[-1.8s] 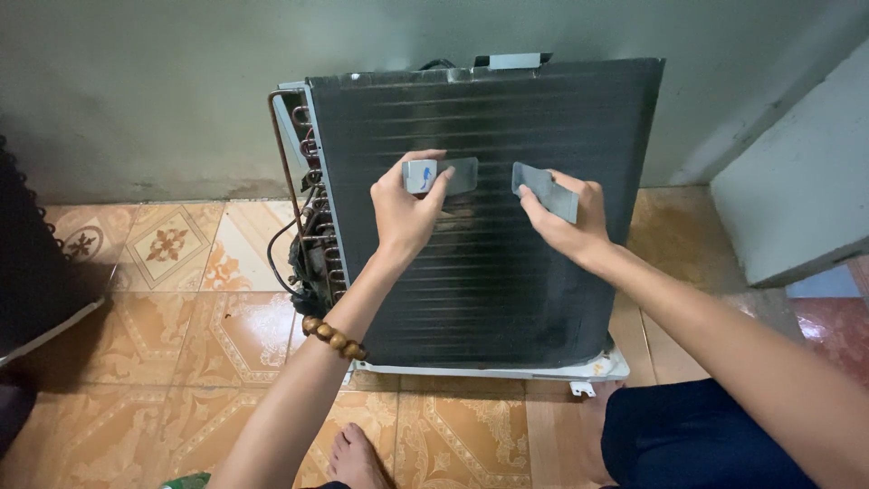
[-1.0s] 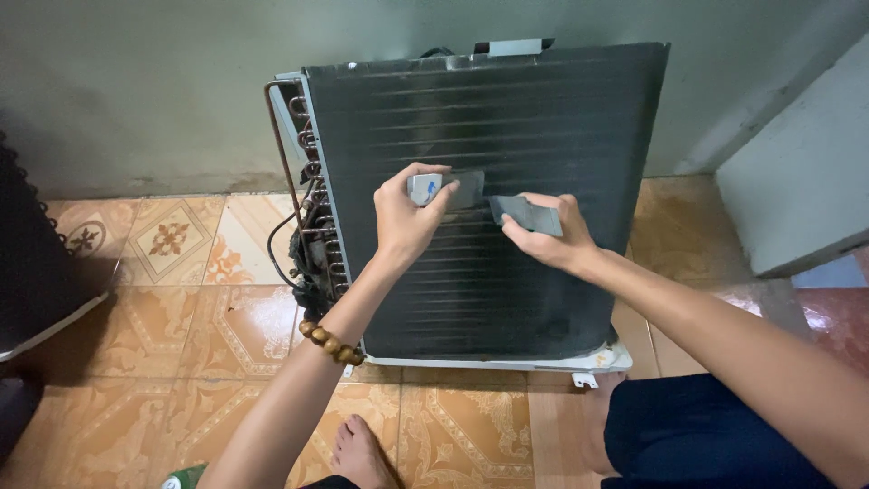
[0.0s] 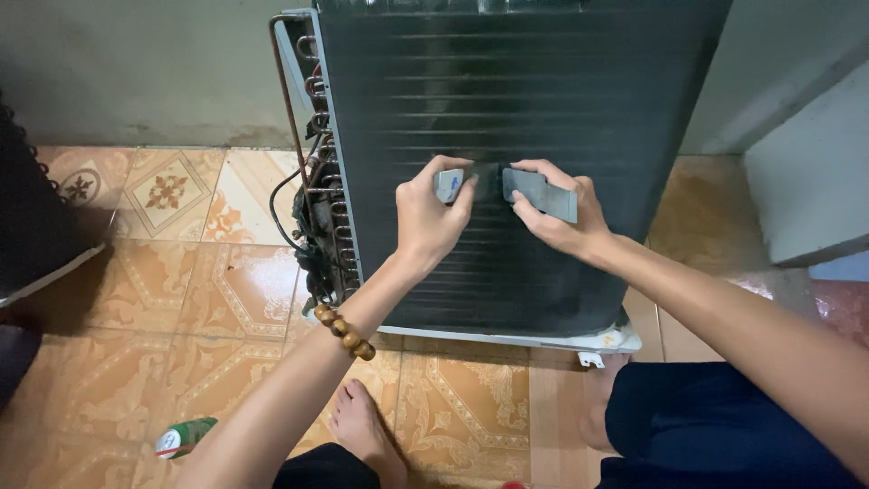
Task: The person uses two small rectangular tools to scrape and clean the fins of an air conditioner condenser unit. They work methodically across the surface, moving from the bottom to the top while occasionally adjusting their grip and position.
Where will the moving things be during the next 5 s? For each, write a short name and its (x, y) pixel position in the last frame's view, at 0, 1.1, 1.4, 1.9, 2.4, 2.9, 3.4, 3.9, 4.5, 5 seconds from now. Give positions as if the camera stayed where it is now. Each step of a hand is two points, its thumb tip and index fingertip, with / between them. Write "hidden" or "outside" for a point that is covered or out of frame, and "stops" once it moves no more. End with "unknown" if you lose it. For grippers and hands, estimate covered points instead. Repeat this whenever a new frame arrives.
gray metal strip with blue-marked white label: (463, 185) (479, 202) (480, 204) (478, 204) (480, 202) (484, 205) stops
plain gray stepped metal plate: (539, 194) (533, 198) (531, 198) (531, 199) (527, 202) stops
left hand: (473, 183)/(469, 166) (481, 218)/(491, 174) (483, 219)/(493, 181) (483, 218)/(490, 183) (483, 219)/(488, 181) (483, 219)/(489, 178) (488, 221)/(490, 175) (487, 216)/(492, 182) (496, 227)/(497, 187) (491, 225)/(500, 186)
right hand: (515, 193)/(508, 169) (510, 192)/(507, 168) (509, 193)/(506, 169) (510, 191)/(507, 167) (504, 203)/(502, 169) (509, 214)/(505, 172) (508, 217)/(506, 173) (505, 209)/(503, 189) (506, 203)/(513, 221) (508, 200)/(527, 228)

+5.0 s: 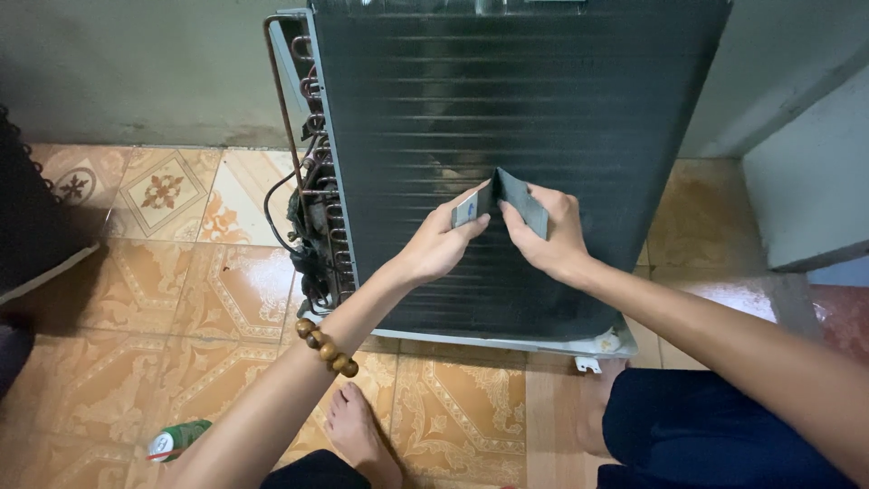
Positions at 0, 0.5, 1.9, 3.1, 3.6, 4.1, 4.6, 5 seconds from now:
gray metal strip with blue-marked white label: (475, 204) (474, 205) (477, 202) (451, 187) (456, 187) (458, 188) stops
left hand: (485, 221)/(495, 180) (485, 223)/(495, 183) (491, 226)/(499, 182) (454, 201)/(464, 168) (460, 198)/(468, 166) (461, 199)/(470, 168) stops
right hand: (502, 195)/(522, 224) (504, 199)/(523, 232) (503, 200)/(528, 235) (506, 210)/(504, 172) (500, 199)/(499, 159) (498, 198)/(496, 160) stops

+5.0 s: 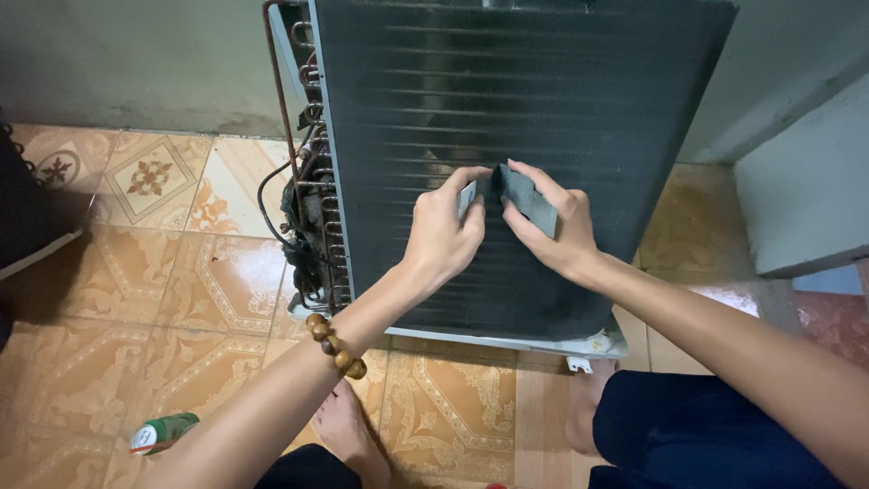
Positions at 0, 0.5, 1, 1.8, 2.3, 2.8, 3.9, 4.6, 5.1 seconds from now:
left hand: (477, 203)/(488, 171) (481, 207)/(491, 176) (486, 214)/(491, 179) (489, 212)/(493, 176) (478, 188)/(482, 148) (476, 198)/(485, 159) stops
right hand: (506, 205)/(505, 164) (502, 208)/(501, 163) (502, 196)/(521, 227) (502, 198)/(524, 230) (512, 179)/(526, 210) (515, 181)/(528, 213) (514, 185)/(519, 221) (511, 187)/(526, 229) (513, 180)/(527, 224)

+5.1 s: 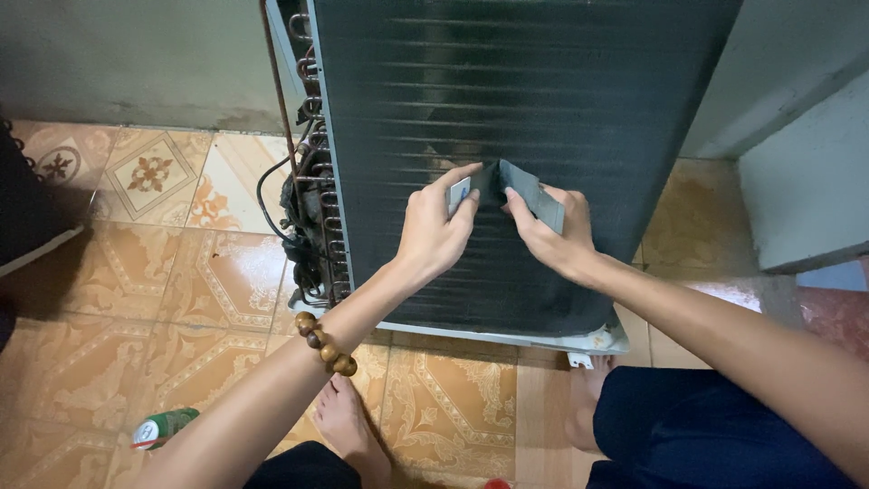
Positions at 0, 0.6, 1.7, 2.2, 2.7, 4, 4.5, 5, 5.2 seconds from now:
left hand: (475, 197)/(479, 165) (474, 197)/(478, 165) (487, 208)/(494, 170) (475, 216)/(485, 178) (456, 193)/(464, 158) (456, 194)/(461, 160) (459, 195)/(465, 164) stops
right hand: (511, 181)/(526, 224) (507, 183)/(521, 223) (504, 192)/(523, 229) (506, 191)/(530, 228) (502, 191)/(516, 226) (510, 193)/(505, 216) stops

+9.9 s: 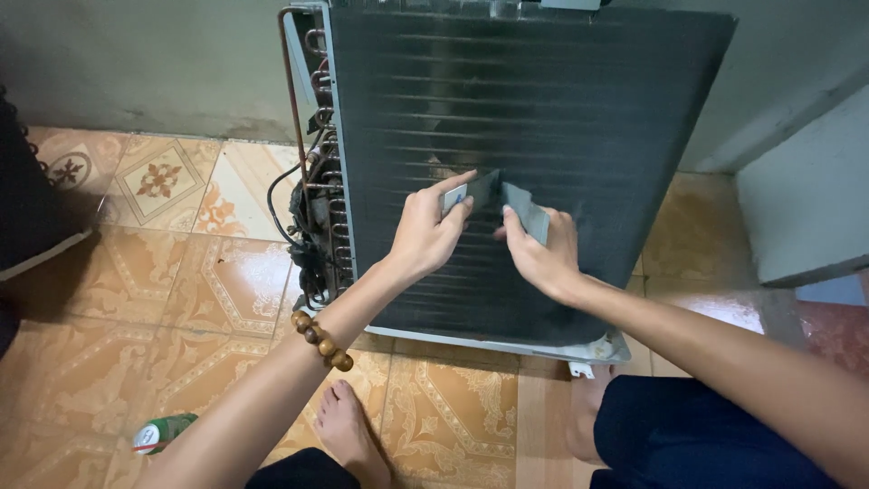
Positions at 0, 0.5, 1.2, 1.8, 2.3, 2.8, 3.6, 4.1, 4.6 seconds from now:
gray metal strip with blue-marked white label: (468, 192) (480, 180) (480, 241) (544, 309) (525, 325) (511, 300) (494, 222) (497, 213) (493, 213)
plain gray stepped metal plate: (525, 212) (636, 150) (746, 196) (807, 267) (745, 228) (795, 144) outside (714, 241) (624, 229)
left hand: (466, 201)/(474, 174) (479, 188)/(488, 149) (477, 250)/(459, 229) (550, 322)/(540, 291) (532, 349)/(511, 321) (512, 310)/(484, 278) (539, 246)/(506, 203) (538, 216)/(520, 187) (545, 214)/(526, 187)
right hand: (509, 204)/(500, 235) (603, 130)/(570, 148) (704, 194)/(722, 157) (805, 259)/(757, 244) (739, 208)/(685, 219) (796, 146)/(741, 149) outside (679, 222)/(640, 228) (586, 223)/(588, 203)

